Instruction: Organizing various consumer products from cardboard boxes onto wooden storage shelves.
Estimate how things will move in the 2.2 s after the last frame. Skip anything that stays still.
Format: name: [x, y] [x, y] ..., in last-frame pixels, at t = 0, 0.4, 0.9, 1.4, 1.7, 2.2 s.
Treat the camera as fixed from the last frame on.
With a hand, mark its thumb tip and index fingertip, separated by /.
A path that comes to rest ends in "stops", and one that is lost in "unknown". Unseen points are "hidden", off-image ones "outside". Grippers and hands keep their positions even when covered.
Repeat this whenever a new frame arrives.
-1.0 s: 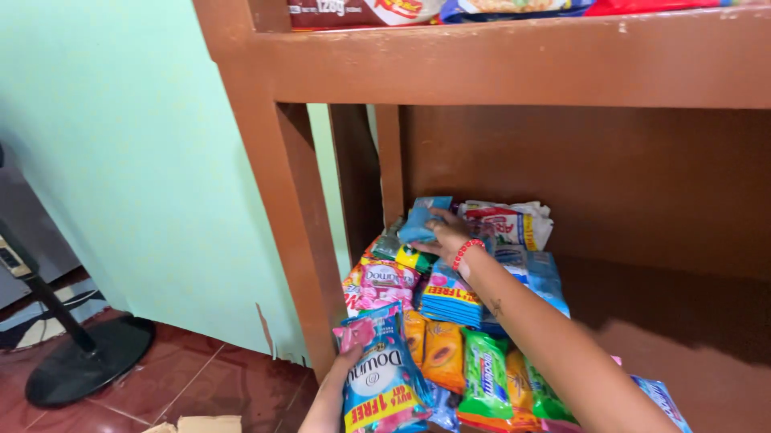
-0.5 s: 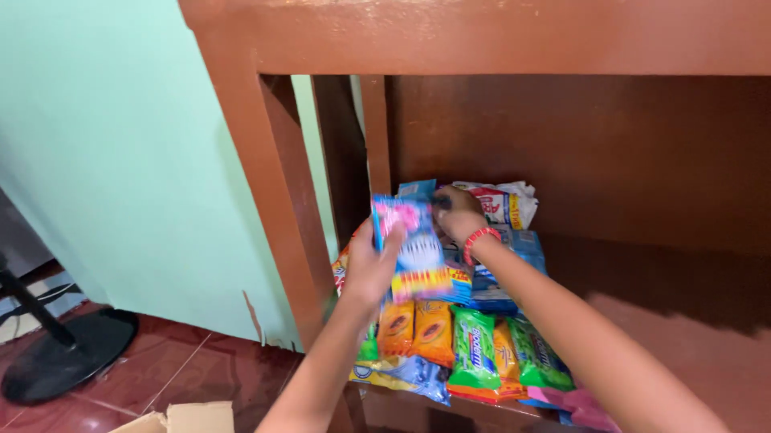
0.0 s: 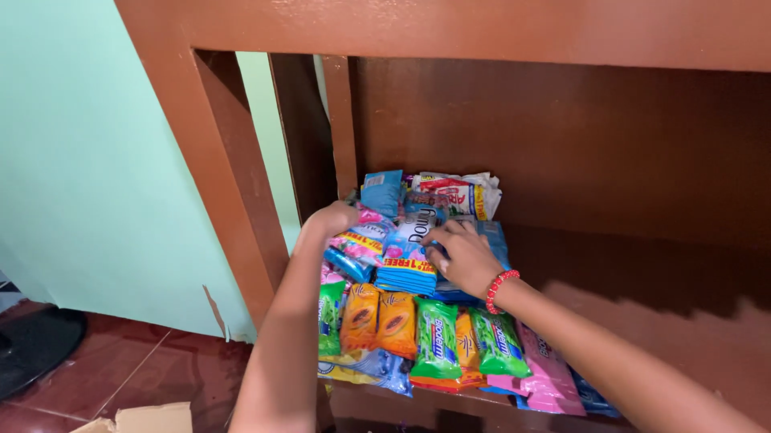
blue and pink Downy sachet bundle: [359, 242] [356, 248] [360, 254] [448, 278] hidden hidden
left hand: [360, 218]/[354, 221] [351, 223]/[344, 203] [369, 226]/[358, 203] outside outside outside
right hand: [430, 255]/[425, 243] [399, 229]/[385, 197] [401, 236]/[392, 215] outside outside outside

